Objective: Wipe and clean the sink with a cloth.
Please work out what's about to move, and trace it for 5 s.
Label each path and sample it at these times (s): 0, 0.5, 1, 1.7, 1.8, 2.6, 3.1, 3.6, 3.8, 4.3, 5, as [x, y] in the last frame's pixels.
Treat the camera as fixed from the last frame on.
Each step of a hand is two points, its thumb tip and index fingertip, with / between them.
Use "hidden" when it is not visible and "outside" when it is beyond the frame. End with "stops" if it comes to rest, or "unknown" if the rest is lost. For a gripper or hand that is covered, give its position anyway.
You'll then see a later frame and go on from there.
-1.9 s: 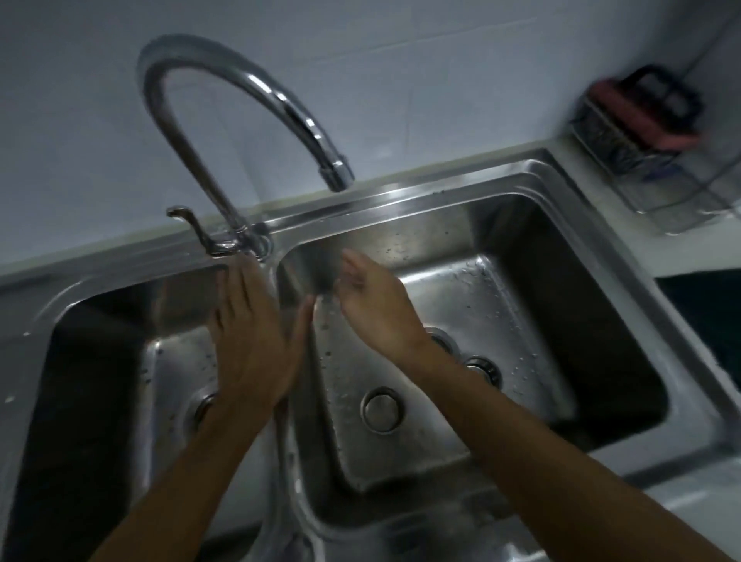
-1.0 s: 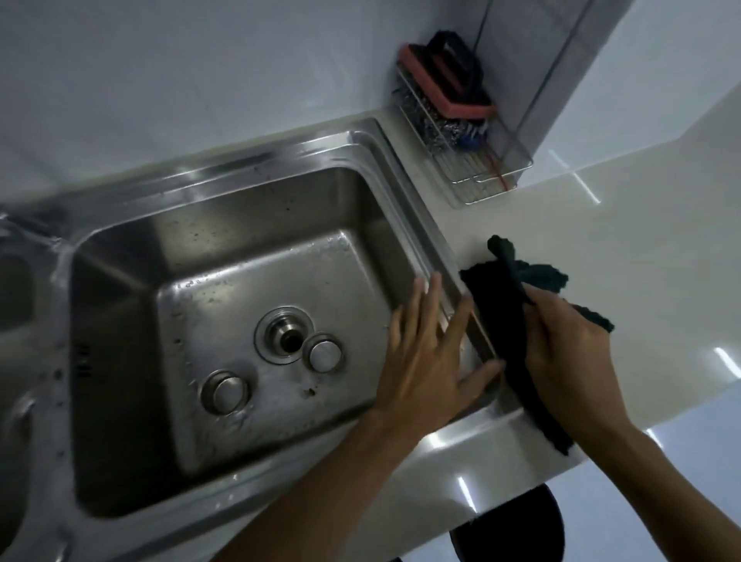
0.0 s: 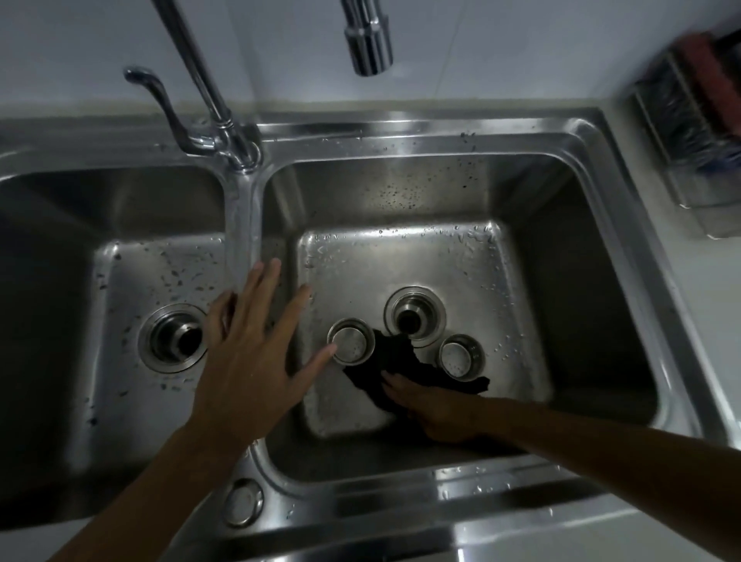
dark green cloth: [399, 369] [476, 347] [409, 256] [322, 280] [324, 279] [490, 251] [429, 185] [371, 156] [531, 147] [276, 158] [213, 368]
left hand: [328, 342]/[298, 286] [325, 341]/[295, 285] [326, 340]/[289, 279] [323, 344]/[288, 283] [324, 343]/[288, 284] [319, 338]/[286, 285] [322, 330]/[285, 287] [319, 332]/[276, 277] [319, 336]/[267, 265] [325, 333]/[256, 262] [304, 516]/[222, 400]
right hand: [420, 413]/[385, 375] [469, 375]/[462, 356] [393, 281]/[399, 252] [321, 318]/[301, 295] [321, 314]/[302, 288] [472, 264]/[488, 247] [402, 199]/[421, 184] [390, 173]/[372, 143] [528, 175]/[533, 136] [283, 184]/[268, 157] [242, 425]/[206, 372]

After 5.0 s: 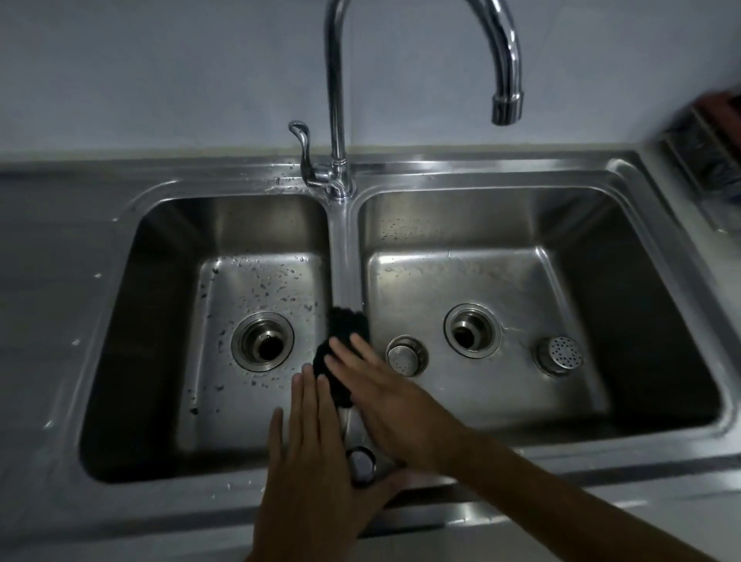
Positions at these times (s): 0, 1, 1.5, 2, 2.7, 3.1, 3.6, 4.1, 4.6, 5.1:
dark green cloth: [344, 345] [370, 326] [365, 266] [321, 415] [200, 355] [288, 304] [248, 295] [280, 289] [265, 294] [285, 377]
left hand: [416, 478]/[330, 383] [386, 339]/[354, 285] [383, 327]/[347, 280] [270, 487]/[270, 449] [122, 299]/[91, 256] [123, 304]/[104, 262] stops
right hand: [355, 400]/[330, 352] [367, 306]/[357, 298] [362, 259]/[350, 251] [283, 505]/[247, 462] [180, 402]/[189, 349] [288, 294]/[302, 266] [244, 292]/[233, 264] [250, 292]/[280, 263] [251, 292]/[266, 263] [285, 419]/[272, 375]

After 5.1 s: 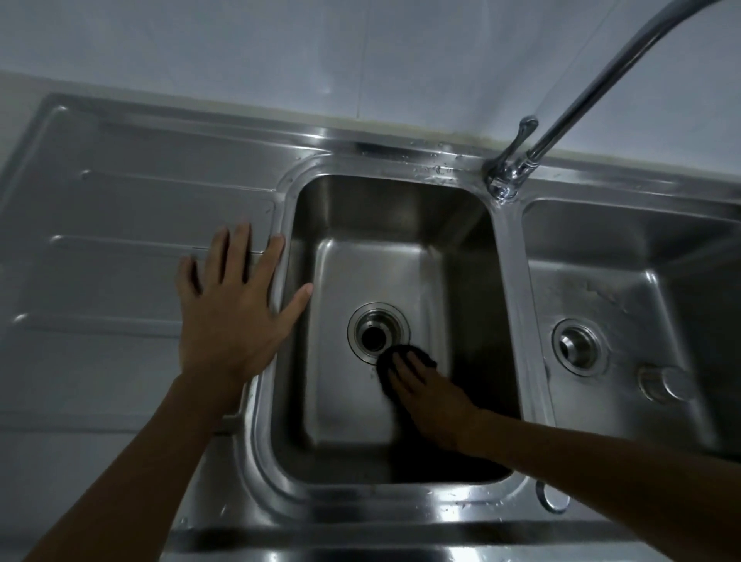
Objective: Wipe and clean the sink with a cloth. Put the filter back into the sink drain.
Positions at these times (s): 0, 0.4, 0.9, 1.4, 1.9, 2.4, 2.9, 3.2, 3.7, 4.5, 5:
dark green cloth: [403, 373] [376, 342] [354, 395] [293, 405] [329, 439] [498, 424] outside outside outside outside outside
metal drain filter cup: [667, 384] [667, 384] [667, 384] [667, 384] [667, 384] [667, 384] [667, 384] [667, 384] [667, 384] [657, 382] [623, 350]
left hand: [303, 285]/[272, 235] [305, 286]/[275, 234] [304, 285]/[274, 236] [301, 285]/[272, 237] [327, 342]/[280, 282] [647, 498]/[562, 415] outside outside outside [680, 385]/[635, 343] [637, 376]/[614, 331]
right hand: [405, 417]/[388, 369] [372, 356]/[373, 322] [363, 347]/[367, 353] [296, 362]/[293, 373] [352, 472]/[346, 453] [662, 532]/[623, 508] outside outside outside [672, 398]/[662, 357] [638, 365]/[641, 330]

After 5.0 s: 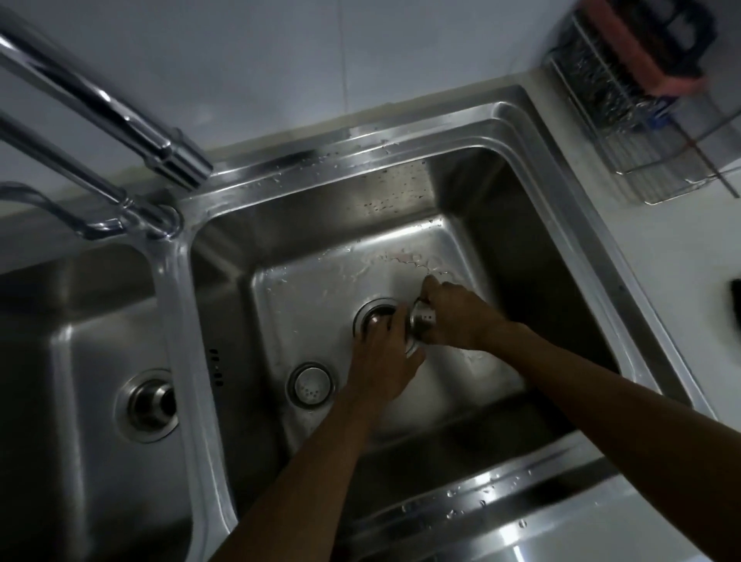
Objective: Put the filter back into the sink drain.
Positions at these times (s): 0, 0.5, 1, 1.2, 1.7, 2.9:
metal drain filter cup: [423, 319] [386, 322] [385, 329] [379, 331] [387, 327] [387, 327]
metal drain filter cup: [310, 385] [310, 385] [310, 385] [310, 385] [320, 382] [119, 421]
left hand: [424, 349]/[402, 305] [397, 346]/[375, 310] [391, 349]/[367, 315] [387, 358]/[351, 314] [311, 392]/[292, 368] [129, 444]/[103, 401]
right hand: [419, 339]/[422, 297] [388, 353]/[387, 304] [397, 356]/[391, 305] [386, 369]/[370, 309] [326, 407]/[318, 356] [127, 450]/[130, 387]

